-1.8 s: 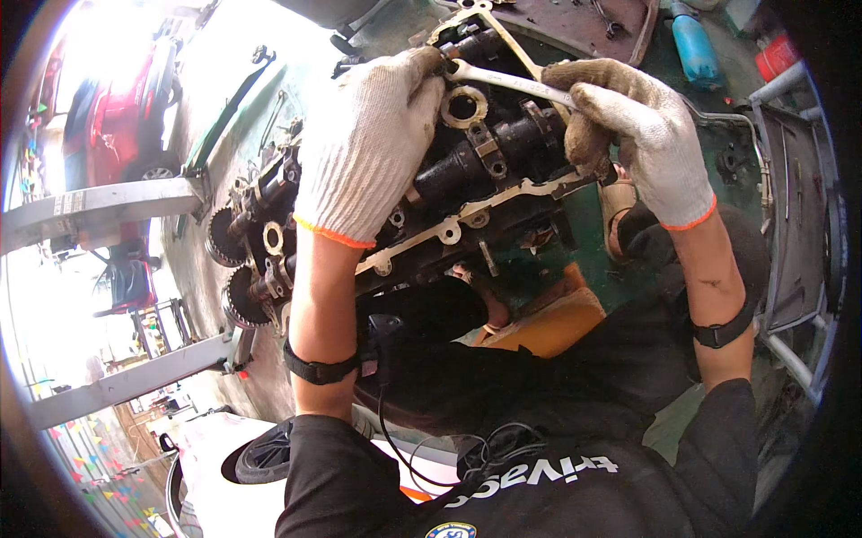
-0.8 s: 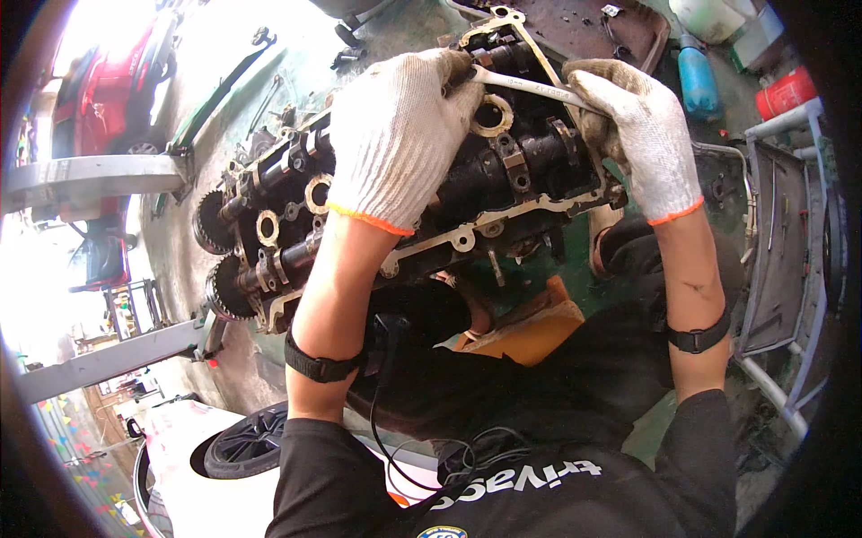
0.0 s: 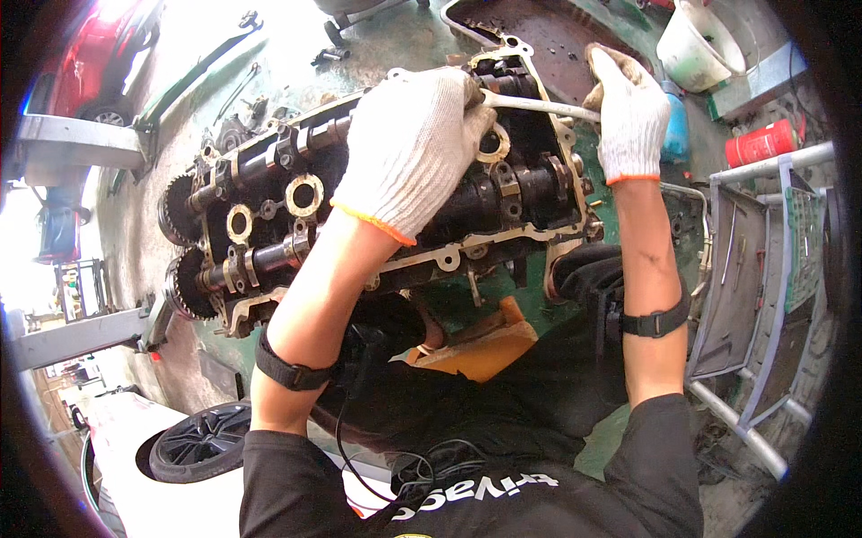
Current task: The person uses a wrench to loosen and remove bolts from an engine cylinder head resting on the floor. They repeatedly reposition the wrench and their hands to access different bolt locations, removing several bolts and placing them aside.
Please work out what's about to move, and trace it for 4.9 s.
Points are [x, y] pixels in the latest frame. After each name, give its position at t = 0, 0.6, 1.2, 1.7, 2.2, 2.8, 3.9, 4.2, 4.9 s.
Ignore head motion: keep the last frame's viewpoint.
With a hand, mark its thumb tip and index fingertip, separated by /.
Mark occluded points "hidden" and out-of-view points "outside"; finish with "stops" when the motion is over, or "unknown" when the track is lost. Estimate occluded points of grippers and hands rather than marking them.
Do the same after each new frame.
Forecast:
silver combination wrench: [548, 106] [546, 89] [549, 89] [541, 72] [547, 73] hidden [578, 91] [556, 119] [547, 111]
left hand: [494, 112]/[471, 107] [489, 106]/[473, 97] [489, 114]/[470, 94] [483, 118]/[465, 99] [489, 105]/[474, 102] [230, 35]/[268, 36] [429, 76]/[437, 37] [463, 113]/[466, 61] [478, 113]/[483, 56]
right hand: [594, 51]/[586, 56] [565, 28]/[551, 36] [565, 45]/[558, 53] [569, 7]/[569, 34] [543, 20]/[549, 40] outside [643, 96]/[619, 90] [609, 119]/[590, 113] [590, 110]/[569, 108]

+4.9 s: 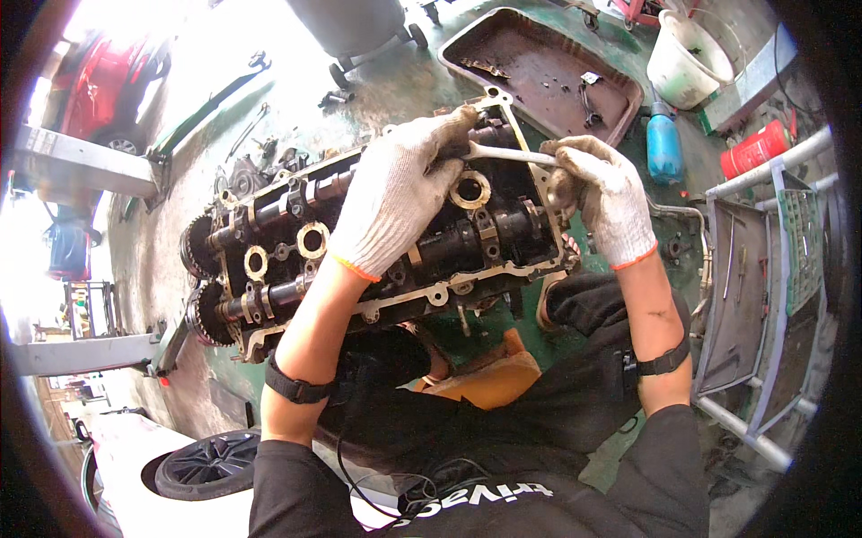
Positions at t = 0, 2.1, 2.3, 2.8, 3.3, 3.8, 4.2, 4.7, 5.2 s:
silver combination wrench: [525, 156] [554, 100] [565, 90] [552, 72] [571, 82] [587, 75] [566, 71] [560, 109] [529, 114]
left hand: [462, 163]/[465, 110] [473, 150]/[467, 138] [494, 163]/[479, 134] [504, 132]/[491, 115] [498, 135]/[487, 119] [498, 136]/[489, 121] [492, 148]/[480, 129] [463, 165]/[466, 155] [463, 154]/[456, 144]
right hand: [566, 150]/[548, 150] [599, 83]/[582, 79] [605, 75]/[589, 72] [580, 67]/[567, 65] [609, 78]/[596, 75] [616, 79]/[602, 74] [601, 69]/[585, 67] [616, 106]/[609, 114] [580, 103]/[557, 113]

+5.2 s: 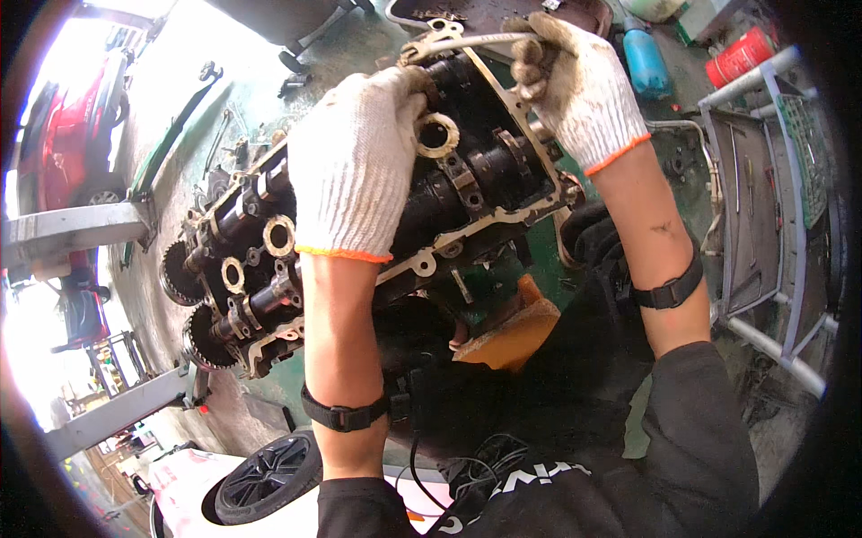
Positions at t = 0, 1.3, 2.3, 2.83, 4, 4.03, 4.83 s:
silver combination wrench: [485, 39] [477, 30] [462, 39] [451, 40] hidden hidden hidden
left hand: [418, 100]/[409, 91] [409, 97]/[390, 85] [417, 94]/[399, 77] [412, 91]/[390, 69] [435, 93]/[395, 71] [430, 93]/[390, 74] [151, 131]/outside
right hand: [540, 16]/[517, 31] [534, 17]/[516, 22] [535, 14]/[523, 23] [532, 18]/[518, 23] [540, 19]/[527, 23] [540, 19]/[527, 23] [490, 87]/[493, 8]

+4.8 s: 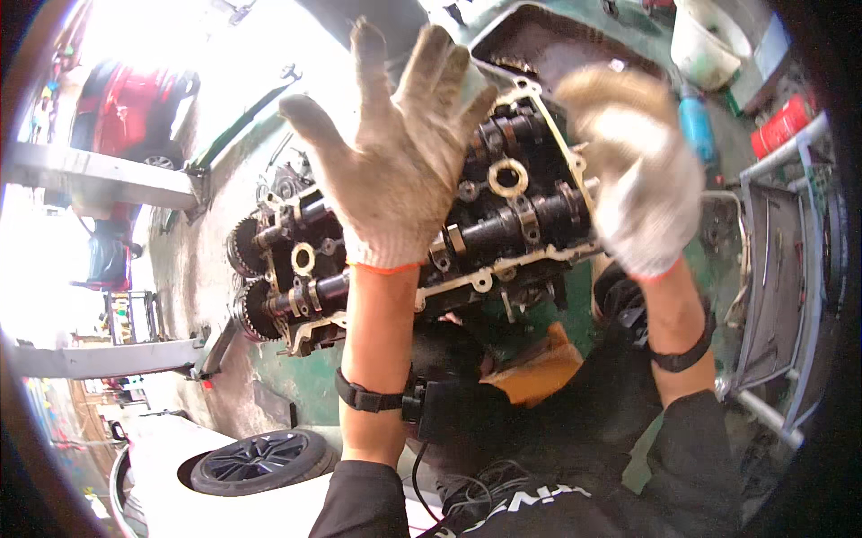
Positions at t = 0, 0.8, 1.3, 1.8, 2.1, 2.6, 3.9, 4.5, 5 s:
silver combination wrench: hidden [472, 293] [483, 296] [496, 267] [486, 283] [475, 321] [481, 327] [609, 91] [591, 104]
left hand: [280, 111]/[375, 26] [389, 53]/[410, 30] [287, 122]/[370, 25] [275, 148]/[297, 45] [279, 135]/[304, 32] [220, 153]/[253, 20] [474, 91]/[466, 78] [616, 242]/[613, 199] [624, 232]/[622, 227]
right hand: [567, 150]/[576, 96] [455, 281]/[463, 260] [430, 318]/[428, 294] [467, 259]/[443, 202] [466, 277]/[432, 230] [460, 323]/[444, 297] [456, 317]/[447, 313] [613, 90]/[618, 65] [594, 102]/[604, 65]

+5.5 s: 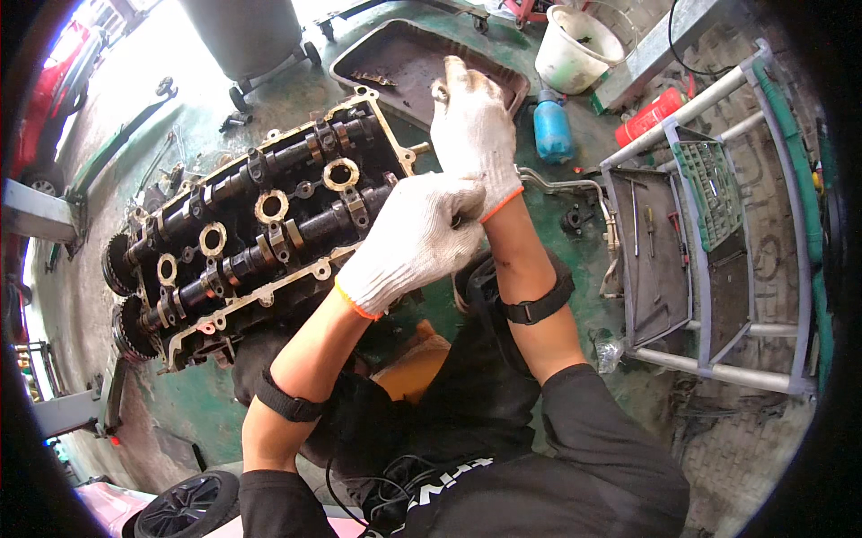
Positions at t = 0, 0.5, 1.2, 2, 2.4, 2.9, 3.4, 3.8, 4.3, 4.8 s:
silver combination wrench: [443, 98] [480, 105] [483, 113] [487, 104] [510, 109] [506, 115] [514, 94] [427, 112] [430, 93] [425, 103]
left hand: [465, 224]/[457, 214] [499, 210]/[489, 180] [488, 205]/[483, 184] [517, 248]/[516, 236] [490, 215]/[495, 192] [497, 221]/[490, 205] [509, 249]/[507, 232] [329, 130]/[335, 103] [334, 140]/[313, 135] [317, 145]/[323, 123]
right hand: [438, 91]/[448, 72] [525, 52]/[484, 40] [513, 54]/[468, 47] [540, 62]/[520, 31] [571, 74]/[535, 41] [559, 77]/[523, 47] [566, 65]/[524, 29] [449, 71]/[418, 92] [475, 71]/[456, 76] [481, 89]/[462, 94]

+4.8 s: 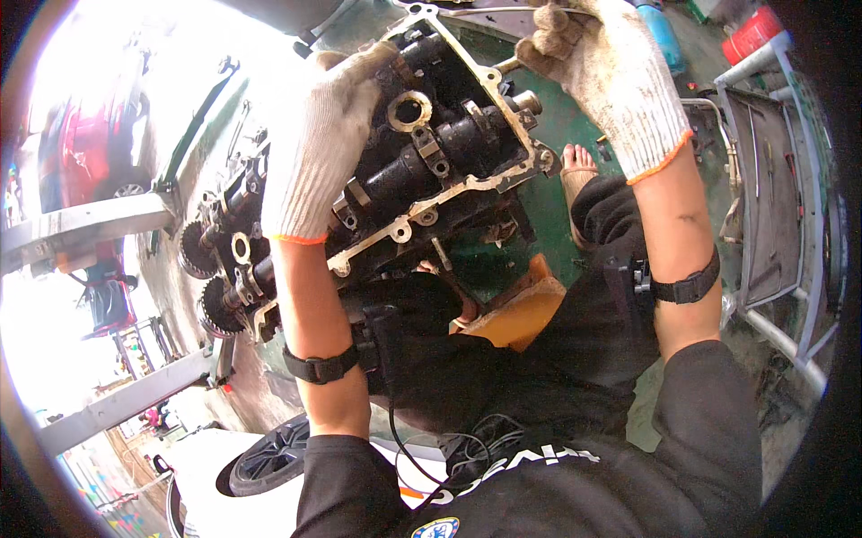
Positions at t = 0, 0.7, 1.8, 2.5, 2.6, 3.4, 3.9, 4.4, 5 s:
silver combination wrench: [496, 9] [489, 26] [488, 24] [498, 21] [499, 21] hidden hidden hidden hidden
left hand: [373, 84]/[376, 57] [385, 77]/[376, 56] [382, 73]/[385, 44] [384, 66]/[370, 38] [383, 64]/[362, 37] [541, 320]/[535, 290] [490, 307]/[486, 285] [490, 298]/[480, 279] [291, 69]/[285, 49]
right hand: outside outside/[505, 18] outside/[497, 10] outside/[497, 12] outside/[497, 11] outside unknown

